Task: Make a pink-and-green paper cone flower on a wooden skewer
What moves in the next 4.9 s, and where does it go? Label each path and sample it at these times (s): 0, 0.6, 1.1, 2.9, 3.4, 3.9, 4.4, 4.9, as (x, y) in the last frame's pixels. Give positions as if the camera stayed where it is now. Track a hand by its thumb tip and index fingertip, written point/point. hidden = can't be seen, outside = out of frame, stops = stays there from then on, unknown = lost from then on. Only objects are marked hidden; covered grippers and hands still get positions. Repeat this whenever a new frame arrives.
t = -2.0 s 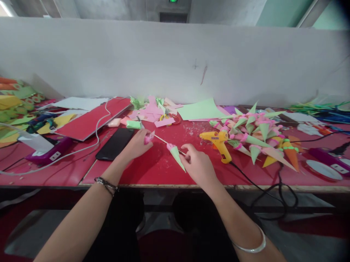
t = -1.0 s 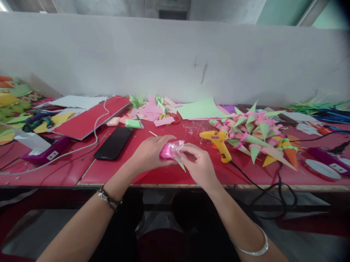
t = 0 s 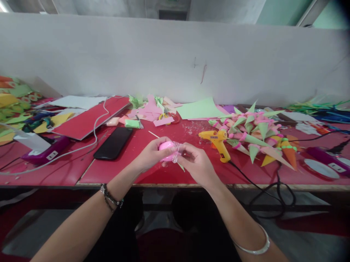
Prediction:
pink clay in clear plastic bag: (169, 151) (160, 147) (140, 142) stops
green paper cone with pink swirl top: (180, 164) (180, 164) (180, 164) (180, 164) (180, 164) (180, 164) (180, 164) (175, 159)
small pink clay ball: hidden (201, 139) (178, 151) hidden hidden hidden hidden hidden
left hand: (177, 148)/(174, 151) (165, 143)/(160, 148) (160, 130)/(168, 129) (162, 136)/(174, 126) unknown
right hand: (174, 156)/(172, 153) (203, 136)/(198, 140) (175, 154)/(175, 153) (150, 166)/(150, 135) (148, 167)/(145, 138) (154, 164)/(152, 137) (146, 175)/(145, 146) (163, 159)/(158, 155)

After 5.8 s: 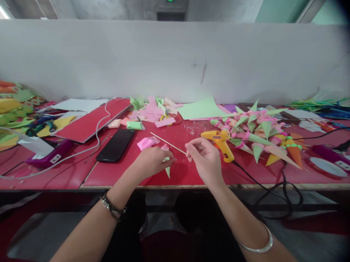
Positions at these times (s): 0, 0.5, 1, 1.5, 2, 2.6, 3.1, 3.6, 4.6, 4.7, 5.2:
green paper cone with pink swirl top: (167, 159) (168, 150) (170, 142) (171, 147) (171, 147) (168, 142) (182, 158) (187, 161) (179, 154) (179, 153) (176, 152)
small pink clay ball: (189, 142) (189, 141) (190, 139) (189, 140) (188, 141) (184, 135) (202, 156) (206, 161) (198, 147) (197, 146) (195, 146)
left hand: (175, 160)/(169, 163) (167, 157)/(166, 148) (169, 149)/(173, 140) (170, 153)/(173, 141) (170, 153)/(174, 143) (170, 149)/(171, 140) (179, 164)/(183, 155) (183, 168)/(185, 158) (183, 161)/(185, 152) stops
right hand: (186, 144)/(187, 148) (186, 144)/(185, 143) (190, 141)/(190, 133) (190, 142)/(188, 137) (191, 142)/(185, 139) (221, 133)/(193, 126) (230, 133)/(203, 119) (223, 134)/(195, 122) (202, 140)/(187, 139) (202, 140)/(186, 139) (189, 147)/(183, 139)

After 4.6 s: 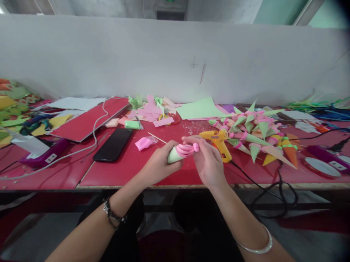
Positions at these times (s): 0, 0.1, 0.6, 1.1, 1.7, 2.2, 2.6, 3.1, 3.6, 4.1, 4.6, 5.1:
pink clay in clear plastic bag: (144, 143) (144, 143) (144, 143) (144, 143) (144, 143) (145, 141) (146, 141) (143, 142) (142, 140) (141, 144) (138, 144) (144, 152)
green paper cone with pink swirl top: (177, 154) (177, 152) (172, 151) (169, 149) (156, 151) (144, 143) stops
small pink clay ball: (196, 147) (195, 146) (191, 144) (186, 141) (157, 138) (147, 133) stops
left hand: (180, 161)/(183, 152) (181, 160)/(182, 152) (180, 159)/(181, 151) (180, 158)/(181, 154) (159, 155)/(160, 146) (141, 143)/(146, 136) (145, 147)/(146, 136) (143, 147)/(142, 133) (139, 148)/(138, 129) (144, 147)/(140, 138) (139, 148)/(140, 138) (152, 161)/(150, 142)
right hand: (200, 140)/(185, 139) (199, 140)/(184, 139) (186, 147)/(181, 139) (188, 144)/(181, 135) (191, 161)/(186, 155) (221, 178)/(211, 167) (222, 177)/(213, 165) (223, 176)/(214, 166) (223, 175)/(215, 165) (222, 176)/(214, 165) (217, 176)/(209, 168) (155, 152)/(148, 148)

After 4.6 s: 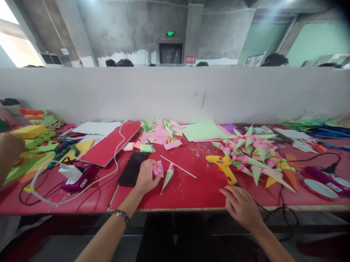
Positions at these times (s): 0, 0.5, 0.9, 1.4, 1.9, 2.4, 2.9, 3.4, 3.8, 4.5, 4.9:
pink clay in clear plastic bag: (157, 170) (163, 177) (163, 180) (164, 178) (165, 180) (165, 179) (155, 168) (154, 175) stops
left hand: (158, 172)/(158, 164) (170, 184)/(167, 166) (169, 184)/(168, 171) (170, 183)/(169, 171) (167, 182)/(170, 170) (169, 182)/(168, 169) (160, 170)/(154, 159) (151, 169)/(150, 158) (131, 177)/(128, 162) (130, 173)/(125, 160) (174, 177)/(176, 176)
right hand: (227, 200)/(220, 191) (173, 177)/(167, 174) (168, 178)/(166, 176) (168, 179)/(164, 176) (162, 184)/(160, 182) (174, 172)/(172, 174) (180, 174)/(179, 178) (178, 176)/(175, 173) (177, 176)/(174, 174) stops

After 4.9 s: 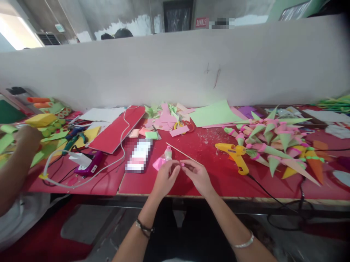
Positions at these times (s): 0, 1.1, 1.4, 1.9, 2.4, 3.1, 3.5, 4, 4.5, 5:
small pink clay ball: (169, 147) (169, 147) (169, 147) (169, 147) (169, 147) (169, 147) (169, 147) (169, 147) (171, 146) (179, 148)
left hand: (179, 166)/(181, 164) (180, 167)/(182, 170) (181, 167)/(184, 169) (180, 166)/(183, 170) (181, 168)/(183, 172) (175, 164)/(178, 158) (168, 170)/(175, 163) (169, 163)/(173, 162) (171, 158)/(169, 152) (175, 157)/(174, 153)
right hand: (182, 167)/(181, 164) (182, 169)/(178, 168) (183, 168)/(181, 168) (183, 169)/(178, 166) (182, 169)/(179, 170) (186, 165)/(185, 164) (187, 164)/(185, 164) (186, 164)/(184, 164) (187, 164)/(183, 161) (190, 163)/(186, 159)

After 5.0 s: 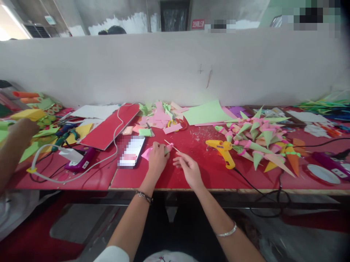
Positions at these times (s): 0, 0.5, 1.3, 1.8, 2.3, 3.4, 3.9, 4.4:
green paper cone with pink swirl top: (167, 151) (177, 152) (175, 156) (176, 157) (177, 158) (180, 162) (177, 163) (172, 147)
left hand: (167, 153)/(166, 149) (176, 152)/(170, 150) (177, 148)/(168, 139) (175, 147)/(170, 136) (177, 148)/(172, 137) (180, 150)/(175, 136) (180, 150)/(177, 136) (166, 130)/(174, 136)
right hand: (180, 158)/(177, 155) (180, 158)/(180, 158) (180, 159)/(179, 158) (183, 157)/(182, 157) (182, 159)/(181, 156) (184, 159)/(184, 155) (183, 159)/(183, 155) (177, 144)/(176, 142)

